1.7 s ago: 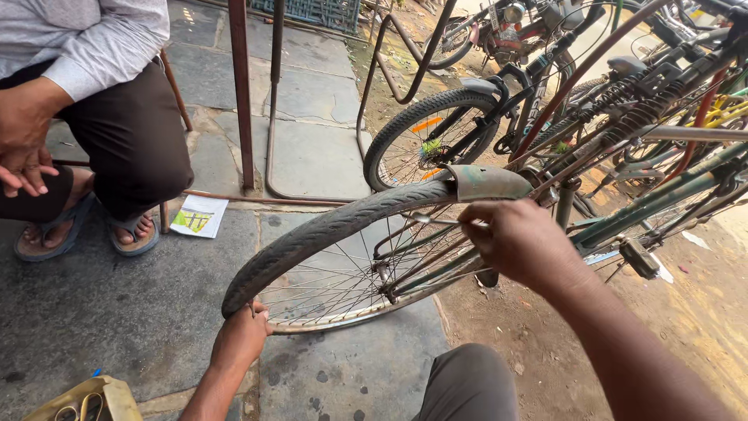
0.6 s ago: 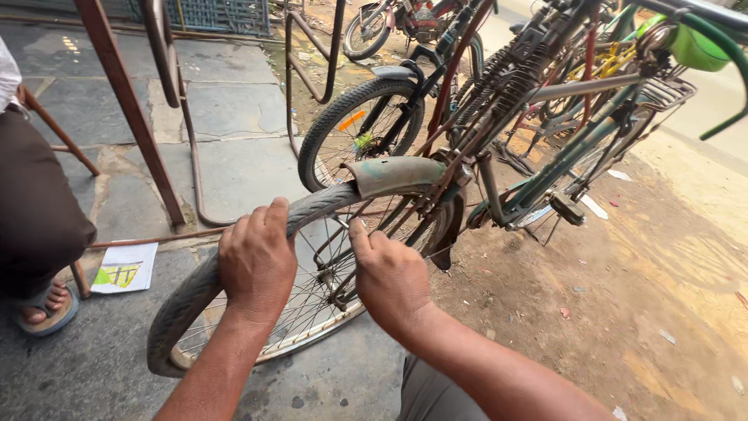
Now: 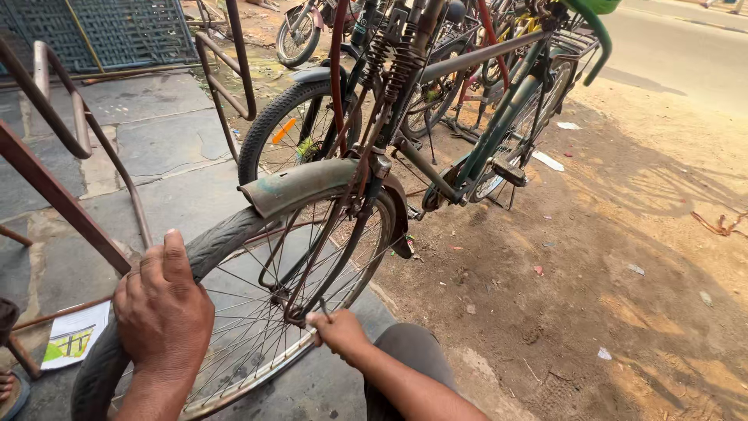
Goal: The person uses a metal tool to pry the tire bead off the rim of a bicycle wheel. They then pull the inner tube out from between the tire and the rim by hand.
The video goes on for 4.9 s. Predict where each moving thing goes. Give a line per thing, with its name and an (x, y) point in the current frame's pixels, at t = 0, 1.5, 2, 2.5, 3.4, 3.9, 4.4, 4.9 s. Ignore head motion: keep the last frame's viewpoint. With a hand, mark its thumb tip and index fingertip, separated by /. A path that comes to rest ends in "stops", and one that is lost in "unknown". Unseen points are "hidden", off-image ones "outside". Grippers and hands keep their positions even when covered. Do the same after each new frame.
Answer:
metal tire lever: (324, 311) (270, 380) (139, 347) (105, 396) (235, 257) (243, 270) (248, 279) (232, 325)
bicycle front wheel with worn gray tire: (259, 298) (207, 330) (221, 352) (212, 341) (242, 314) (240, 318) (240, 313) (216, 325)
left hand: (181, 272)/(170, 232) (90, 360)/(72, 350) (110, 370)/(103, 361) (97, 408)/(36, 383) (106, 413)/(43, 373) (107, 414)/(48, 369) (116, 419)/(57, 378) (120, 357)/(87, 321)
right hand: (310, 325)/(314, 338) (275, 386)/(275, 378) (145, 340)/(150, 336) outside/(132, 391) (245, 258)/(262, 259) (239, 237)/(258, 242) (244, 280)/(249, 282) (212, 313)/(195, 300)

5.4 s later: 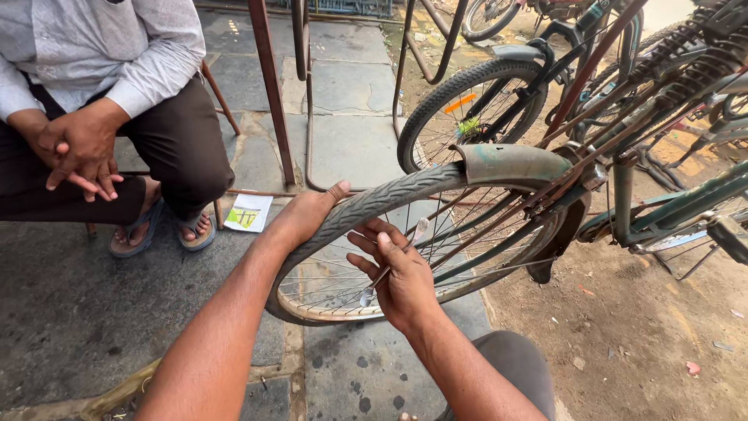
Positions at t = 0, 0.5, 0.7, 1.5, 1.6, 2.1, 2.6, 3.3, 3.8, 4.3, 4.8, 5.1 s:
metal tire lever: (397, 257) (377, 281) (377, 285) (451, 292) (456, 299) (416, 287) (424, 321) (365, 213) (346, 229) (384, 286) (446, 172) (447, 224)
bicycle front wheel with worn gray tire: (411, 246) (418, 245) (419, 246) (415, 248) (418, 251) (411, 250) (400, 248) (404, 254) (418, 244) (404, 259) (407, 248) (400, 245)
left hand: (347, 183)/(342, 215) (339, 176)/(326, 214) (338, 174)/(327, 215) (335, 175)/(328, 200) (341, 169)/(336, 188) (413, 209)/(397, 186) (292, 281)/(259, 247) (299, 265)/(284, 250) (292, 259)/(272, 243) (296, 266)/(261, 234) (394, 200)/(382, 178) (380, 197)/(375, 171)
right hand: (383, 233)/(368, 221) (359, 271)/(356, 242) (359, 270)/(360, 239) (437, 281)/(429, 298) (444, 298)/(434, 302) (417, 305)/(413, 296) (412, 320)/(415, 324) (376, 202)/(367, 207) (374, 248)/(371, 233) (409, 281)/(404, 275) (458, 147)/(454, 155) (452, 177)/(451, 182)

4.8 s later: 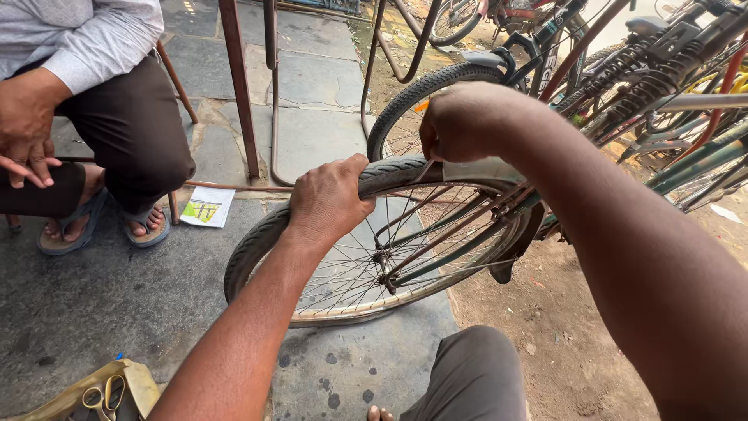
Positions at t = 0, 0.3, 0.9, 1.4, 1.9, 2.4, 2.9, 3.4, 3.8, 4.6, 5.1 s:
metal tire lever: (425, 171) (422, 221) (418, 284) (385, 321) (384, 319) (358, 344) (290, 360) (236, 293) (251, 264) (277, 279) (287, 321)
left hand: (373, 197)/(362, 175) (359, 194)/(355, 169) (352, 187)/(352, 167) (420, 207)/(405, 153) (265, 273)/(237, 259) (277, 350)/(258, 360) (295, 388)/(296, 372) (232, 305)/(236, 304) (244, 272)/(246, 284) (300, 277)/(311, 289) (303, 343)/(308, 354)
right hand: (438, 147)/(433, 154) (432, 176)/(430, 181) (401, 278)/(393, 296) (379, 306)/(375, 297) (381, 300)/(381, 294) (347, 354)/(352, 361) (281, 378)/(287, 383) (286, 239)/(320, 199) (282, 231)/(322, 199) (303, 252)/(304, 202) (346, 230)/(383, 199)

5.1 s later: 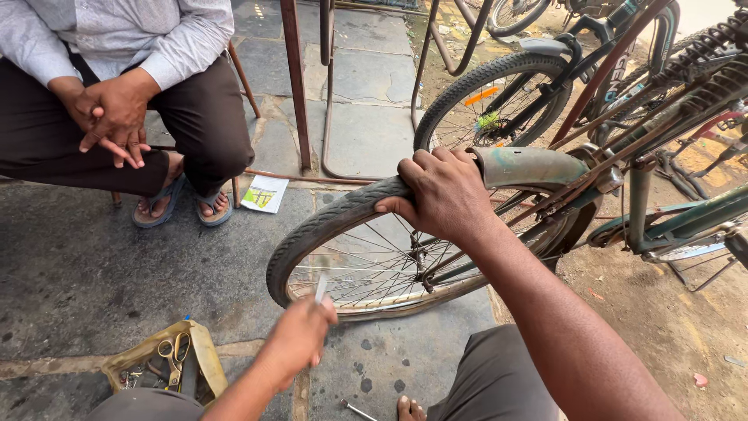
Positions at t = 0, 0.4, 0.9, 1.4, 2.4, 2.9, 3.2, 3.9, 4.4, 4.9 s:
metal tire lever: (319, 295) (324, 262) (343, 229) (345, 265) (424, 281) (437, 300) (376, 334) (369, 290) (363, 253) (439, 180)
left hand: (332, 316)/(337, 328) (326, 272)/(328, 277) (345, 236)/(350, 250) (339, 280)/(334, 285) (440, 195)/(425, 164) (342, 243)/(317, 222) (321, 263)/(299, 223) (303, 267)/(289, 249) (303, 263)/(279, 240) (376, 223)/(351, 163)
right hand: (375, 211)/(414, 184) (370, 189)/(412, 176) (368, 189)/(410, 171) (380, 225)/(390, 187) (423, 291)/(420, 291) (423, 312)/(424, 316) (390, 328)/(389, 329) (329, 217)/(339, 218) (381, 269)/(384, 267) (467, 175)/(472, 186)

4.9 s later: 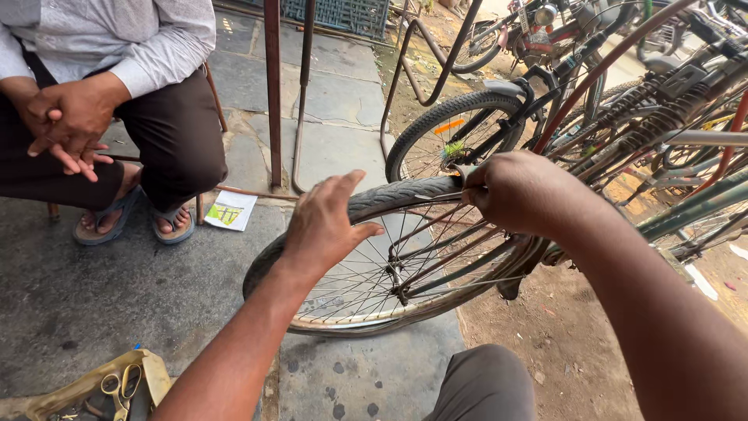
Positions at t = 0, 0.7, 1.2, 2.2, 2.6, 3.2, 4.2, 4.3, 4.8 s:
metal tire lever: (444, 196) (454, 195) (408, 283) (408, 317) (413, 326) (390, 223) (352, 305) (355, 330) hidden
bicycle front wheel with worn gray tire: (395, 260) (398, 243) (411, 251) (437, 253) (418, 261) (399, 262) (396, 262) (393, 266) (412, 263)
left hand: (380, 236)/(357, 176) (377, 213)/(371, 183) (371, 224)/(366, 180) (379, 226)/(363, 205) (335, 260)/(309, 220) (345, 225)/(329, 217) (326, 251)/(315, 215) (325, 252)/(315, 211) (416, 172)/(394, 210)
right hand: (472, 193)/(474, 204) (473, 217)/(471, 208) (398, 290)/(395, 301) (402, 303)/(400, 300) (402, 313)/(400, 315) (407, 226)/(398, 223) (359, 314)/(362, 317) (353, 336)/(355, 329) (422, 219)/(414, 213)

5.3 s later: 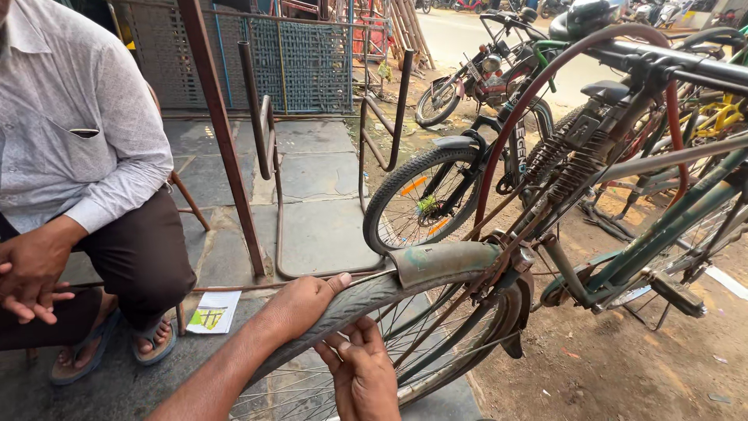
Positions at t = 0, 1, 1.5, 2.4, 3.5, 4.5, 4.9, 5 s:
bicycle front wheel with worn gray tire: (368, 345) (363, 362) (378, 346) (373, 348) (368, 362) (372, 354) (369, 364) (370, 364)
black rubber inner tube: hidden (326, 359) (327, 384) outside outside outside outside outside
left hand: (347, 275)/(336, 304) (343, 285)/(329, 313) (343, 278)/(320, 304) (338, 281)/(317, 307) (328, 292)/(319, 320) (333, 307)/(324, 340) (245, 365)/(253, 387) (233, 340)/(255, 356)
right hand: (345, 340)/(348, 313) (354, 348)/(353, 346) (296, 414)/(298, 392) outside (440, 342)/(437, 348) (446, 341)/(435, 346) (447, 344)/(436, 356) (445, 350)/(446, 355)

